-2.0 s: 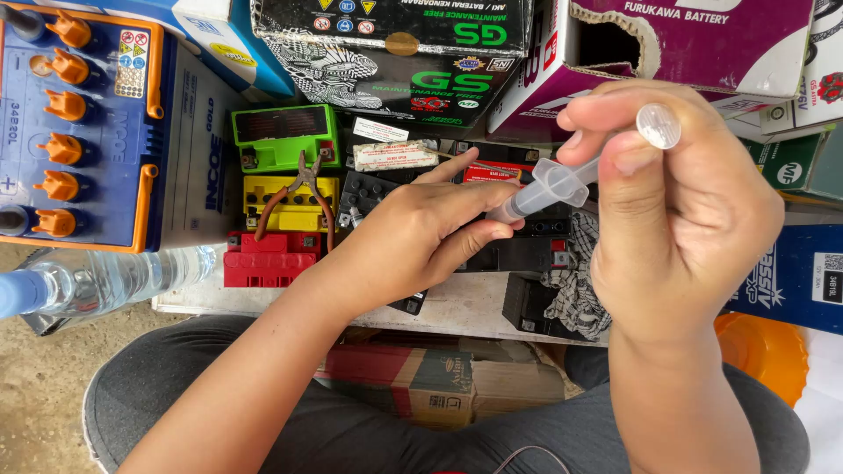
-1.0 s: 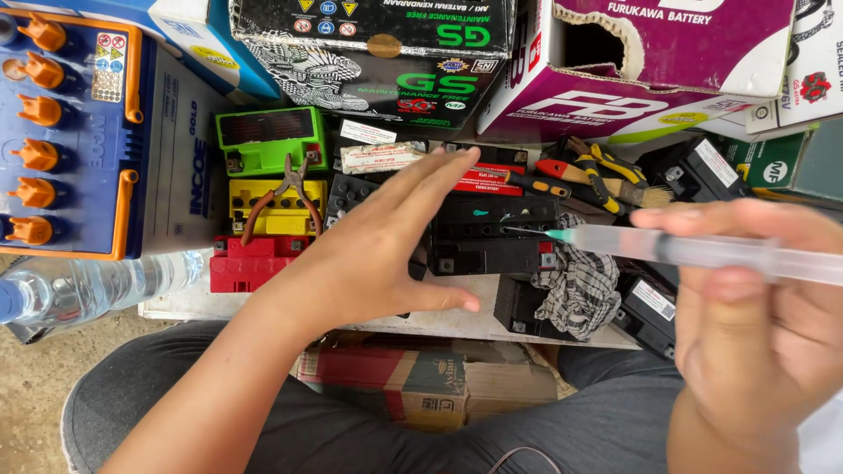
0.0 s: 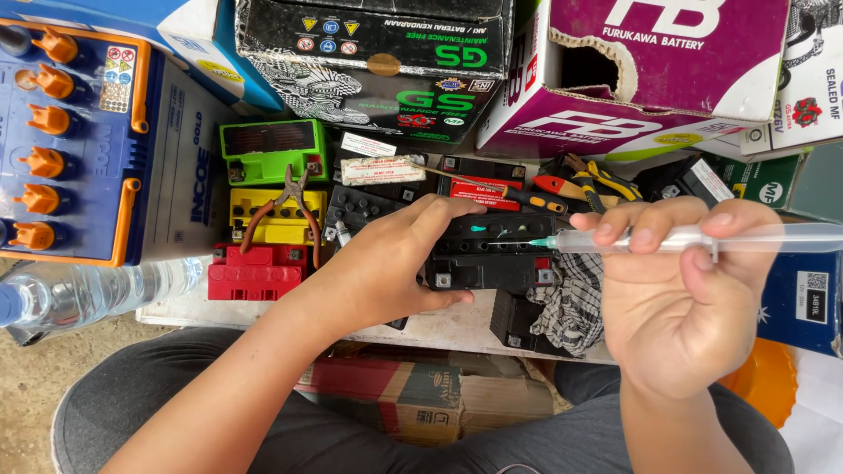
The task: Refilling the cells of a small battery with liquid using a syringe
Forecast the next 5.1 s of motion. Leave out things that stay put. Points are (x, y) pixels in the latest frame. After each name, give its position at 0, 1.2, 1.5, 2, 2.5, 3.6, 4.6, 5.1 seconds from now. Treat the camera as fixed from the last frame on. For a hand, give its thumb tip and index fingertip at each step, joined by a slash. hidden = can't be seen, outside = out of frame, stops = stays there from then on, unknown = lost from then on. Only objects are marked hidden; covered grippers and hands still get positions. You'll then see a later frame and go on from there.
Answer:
clear plastic syringe with needle: (685, 238) (668, 268) (671, 277) (668, 284) (669, 287) (670, 287) (664, 268) (586, 210)
right hand: (694, 253)/(711, 235) outside/(688, 311) outside/(691, 320) outside/(700, 323) outside/(704, 324) (842, 310)/(708, 321) outside/(688, 282) (644, 199)/(606, 182)

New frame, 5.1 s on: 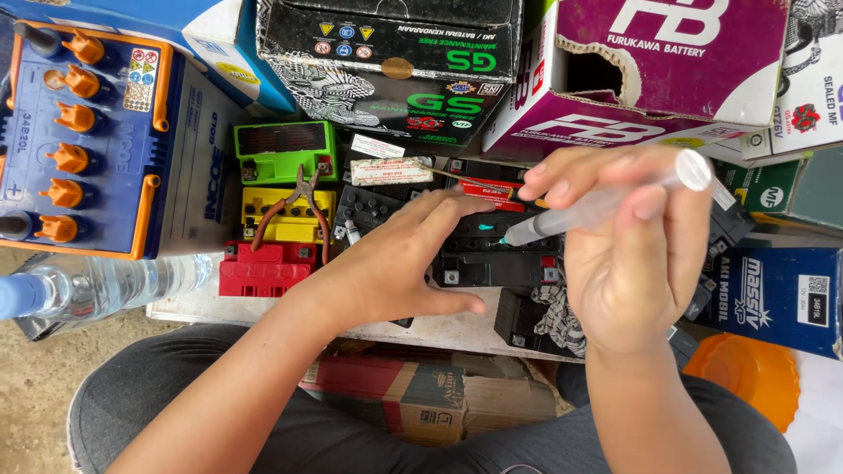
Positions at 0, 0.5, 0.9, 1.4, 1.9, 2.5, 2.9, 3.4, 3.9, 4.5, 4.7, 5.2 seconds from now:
clear plastic syringe with needle: (593, 207) (583, 192) (578, 196) (573, 196) (613, 200) (677, 221) (692, 237) (728, 248) (740, 237) stops
left hand: (480, 310)/(491, 209) (533, 245)/(552, 197) (532, 247)/(550, 203) (529, 247)/(545, 207) (543, 252)/(558, 191) (467, 301)/(480, 216) (451, 303)/(490, 218) (460, 302)/(495, 216) stops
right hand: (648, 196)/(611, 181) (657, 161)/(608, 152) (656, 150)/(607, 132) (656, 138)/(613, 126) (735, 155)/(679, 130) (824, 188)/(734, 216) (829, 236)/(757, 204) outside/(760, 264) outside/(817, 185) outside/(826, 194) outside/(831, 185) outside/(826, 182)

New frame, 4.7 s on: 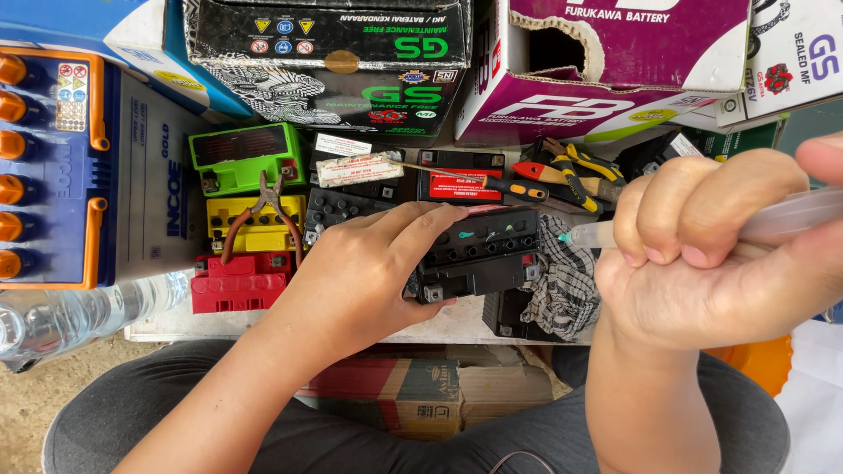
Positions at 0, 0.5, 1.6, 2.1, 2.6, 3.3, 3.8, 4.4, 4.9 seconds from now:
clear plastic syringe with needle: (705, 224) (707, 224) (707, 218) (707, 232) (748, 210) (697, 266) (680, 256) (677, 260) (672, 273)
small black battery with teal mark: (478, 253) (479, 252) (476, 252) (470, 248) stops
right hand: outside/(795, 156) outside/(789, 153) outside/(790, 163) outside/(766, 265) outside/(789, 181) outside/(737, 298) (840, 305)/(726, 287) (834, 310)/(716, 288) outside/(711, 301)

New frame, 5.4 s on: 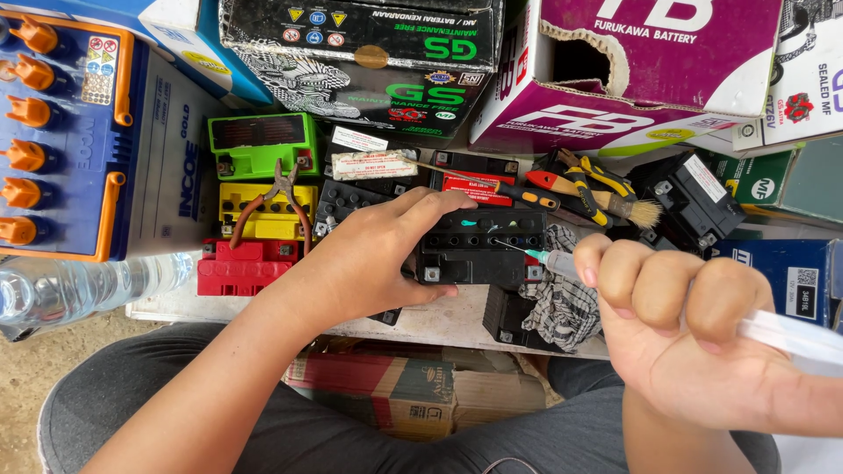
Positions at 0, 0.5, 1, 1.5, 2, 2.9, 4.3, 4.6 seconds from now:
clear plastic syringe with needle: (685, 304) (691, 322) (683, 334) (687, 337) (686, 337) (621, 232) (582, 191) (602, 196)
left hand: (453, 293)/(470, 204) (451, 294)/(471, 203) (453, 294)/(470, 203) (453, 294)/(470, 203) (453, 294)/(470, 203) (475, 313)/(489, 202) (521, 242)/(538, 208) (529, 253)/(547, 214)
right hand: outside/(715, 335) outside/(711, 351) outside/(684, 371) outside/(688, 368) outside/(685, 369) (667, 236)/(597, 212) (680, 134)/(628, 100) (554, 211)/(550, 155)

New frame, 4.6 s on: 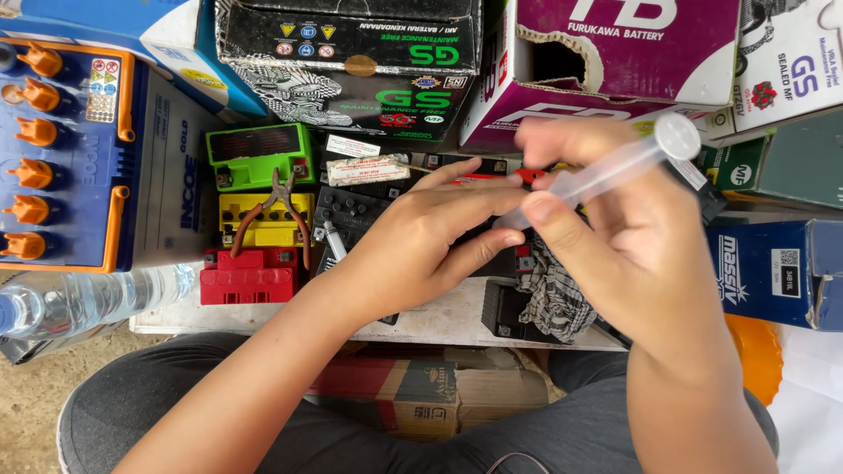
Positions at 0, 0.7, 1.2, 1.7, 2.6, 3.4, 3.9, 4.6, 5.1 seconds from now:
clear plastic syringe with needle: (580, 182) (721, 253) (711, 244) (705, 248) (705, 274) (698, 276) stops
left hand: (517, 241)/(532, 203) (473, 291)/(475, 187) (473, 292)/(476, 203) stops
right hand: (535, 196)/(529, 146) (779, 259)/(747, 223) (746, 243)/(715, 217) (715, 252)/(697, 206) outside/(720, 313) outside/(729, 309) outside/(727, 306) outside/(725, 305) outside/(723, 301)

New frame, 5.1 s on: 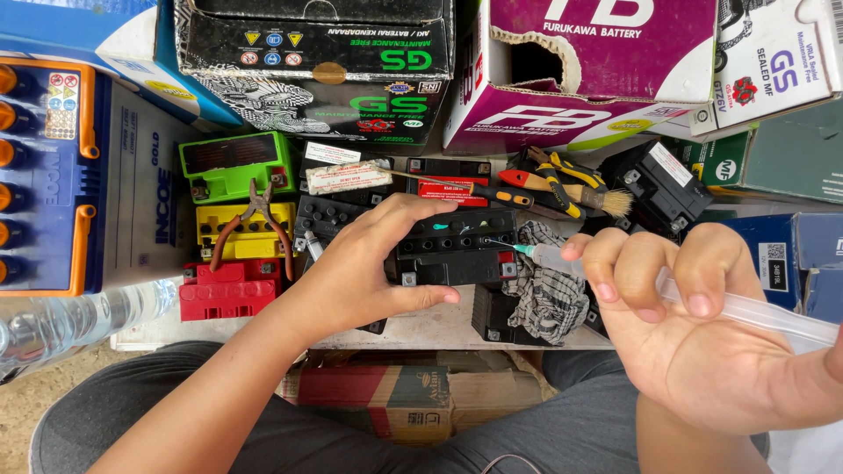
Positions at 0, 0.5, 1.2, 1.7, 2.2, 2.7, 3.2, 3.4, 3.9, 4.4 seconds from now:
clear plastic syringe with needle: (672, 291) (671, 291) (671, 290) (669, 289) (666, 284) (657, 295) (654, 295) (654, 296) (649, 293) (644, 289)
right hand: outside/(702, 311) (839, 326)/(704, 308) (839, 319)/(704, 309) (828, 310)/(700, 309) (836, 323)/(698, 304) (822, 344)/(688, 328) (812, 328)/(688, 320) (817, 329)/(690, 320) (808, 320)/(690, 320) (795, 308)/(689, 317)

